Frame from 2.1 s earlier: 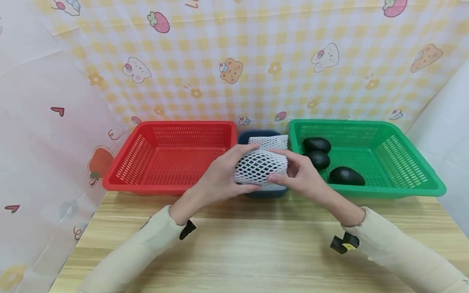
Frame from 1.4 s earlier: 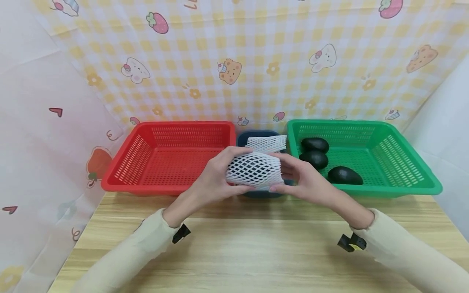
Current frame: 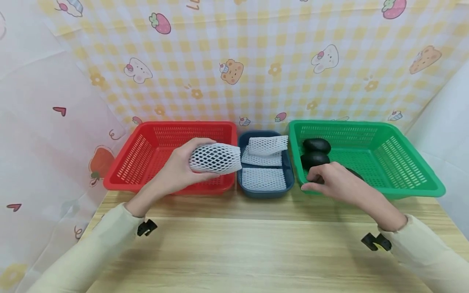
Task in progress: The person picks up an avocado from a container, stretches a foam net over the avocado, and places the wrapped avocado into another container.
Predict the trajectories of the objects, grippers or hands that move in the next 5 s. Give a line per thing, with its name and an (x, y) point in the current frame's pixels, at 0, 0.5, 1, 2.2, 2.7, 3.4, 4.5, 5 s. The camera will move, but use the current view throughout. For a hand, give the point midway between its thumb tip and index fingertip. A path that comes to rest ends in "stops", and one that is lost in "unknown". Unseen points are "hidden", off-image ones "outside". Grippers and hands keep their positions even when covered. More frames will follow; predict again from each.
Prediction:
avocado in white foam net: (215, 159) (204, 158) (201, 163) (206, 175) (203, 177) (192, 176) stops
left hand: (212, 160) (202, 157) (197, 163) (203, 175) (206, 176) (240, 180) (254, 196) (255, 196)

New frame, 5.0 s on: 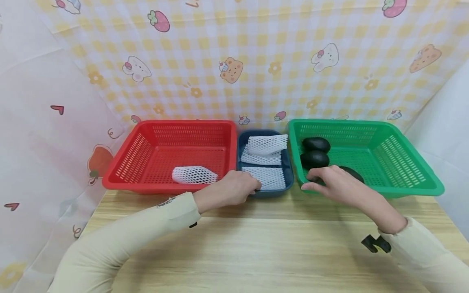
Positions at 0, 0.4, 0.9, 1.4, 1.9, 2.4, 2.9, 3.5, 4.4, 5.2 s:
dark avocado: (353, 173) (353, 173) (353, 173) (353, 173) (353, 173) (353, 173) (342, 178) (340, 177) (341, 168) (317, 165)
right hand: (303, 188) (305, 186) (331, 168) (341, 165) (337, 162) (336, 169) (336, 172) (336, 173) (337, 164) (322, 162)

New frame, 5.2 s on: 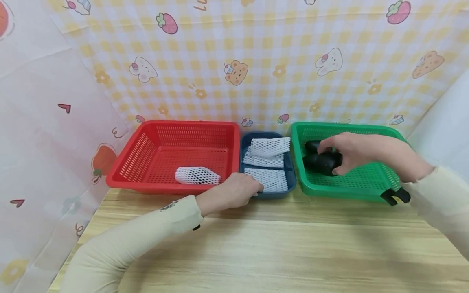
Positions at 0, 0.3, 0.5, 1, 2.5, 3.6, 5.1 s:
dark avocado: (329, 163) (320, 164) (315, 167) (301, 182) (280, 222) stops
left hand: (256, 197) (256, 197) (256, 197) (256, 197) (255, 197) (270, 187) (274, 178)
right hand: (325, 165) (315, 169) (309, 171) (295, 184) (277, 225) stops

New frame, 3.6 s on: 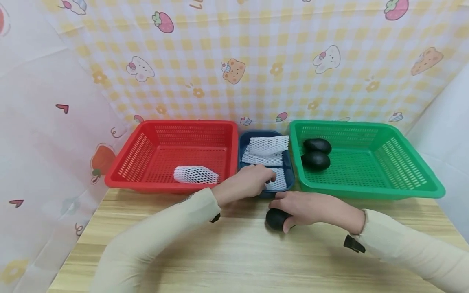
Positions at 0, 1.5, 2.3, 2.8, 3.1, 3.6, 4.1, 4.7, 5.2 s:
white foam net sleeve: (276, 181) (266, 182) (269, 181) (269, 177) (272, 180) (271, 183) (254, 183) (250, 179) (251, 179)
left hand: (268, 186) (272, 177) (271, 176) (273, 174) (275, 178) (276, 179) (263, 177) (257, 173) (260, 173)
right hand: (275, 223) (275, 223) (275, 223) (275, 222) (275, 222) (274, 220) (279, 211) (287, 183) (282, 185)

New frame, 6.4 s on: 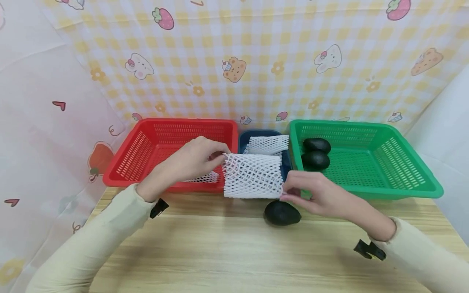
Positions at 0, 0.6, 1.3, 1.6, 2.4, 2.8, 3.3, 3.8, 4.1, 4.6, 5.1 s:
dark avocado: (282, 213) (282, 213) (281, 213) (279, 215) (281, 218) (287, 213) (298, 191) (302, 173) (299, 174) (296, 176) (294, 175)
left hand: (227, 164) (228, 163) (231, 163) (233, 167) (230, 172) (228, 171) (227, 170) (228, 169) (230, 170) (233, 168) (237, 168)
right hand: (282, 203) (276, 198) (276, 210) (274, 216) (274, 222) (280, 216) (289, 193) (294, 174) (293, 176) (288, 178) (280, 177)

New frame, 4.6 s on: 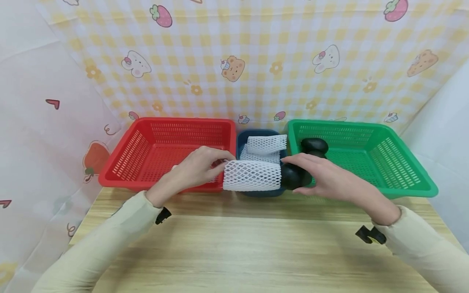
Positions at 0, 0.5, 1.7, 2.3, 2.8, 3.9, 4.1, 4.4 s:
dark avocado: (295, 176) (292, 175) (288, 179) (289, 179) (289, 179) (285, 174) (283, 175) (281, 177)
white foam net sleeve: (252, 175) (257, 175) (262, 180) (267, 179) stops
left hand: (231, 168) (236, 168) (266, 181) (272, 180) (272, 178) (269, 175) (271, 177) (274, 178)
right hand: (286, 178) (279, 176) (276, 181) (277, 180) (280, 176) (288, 175) (287, 177) (285, 180)

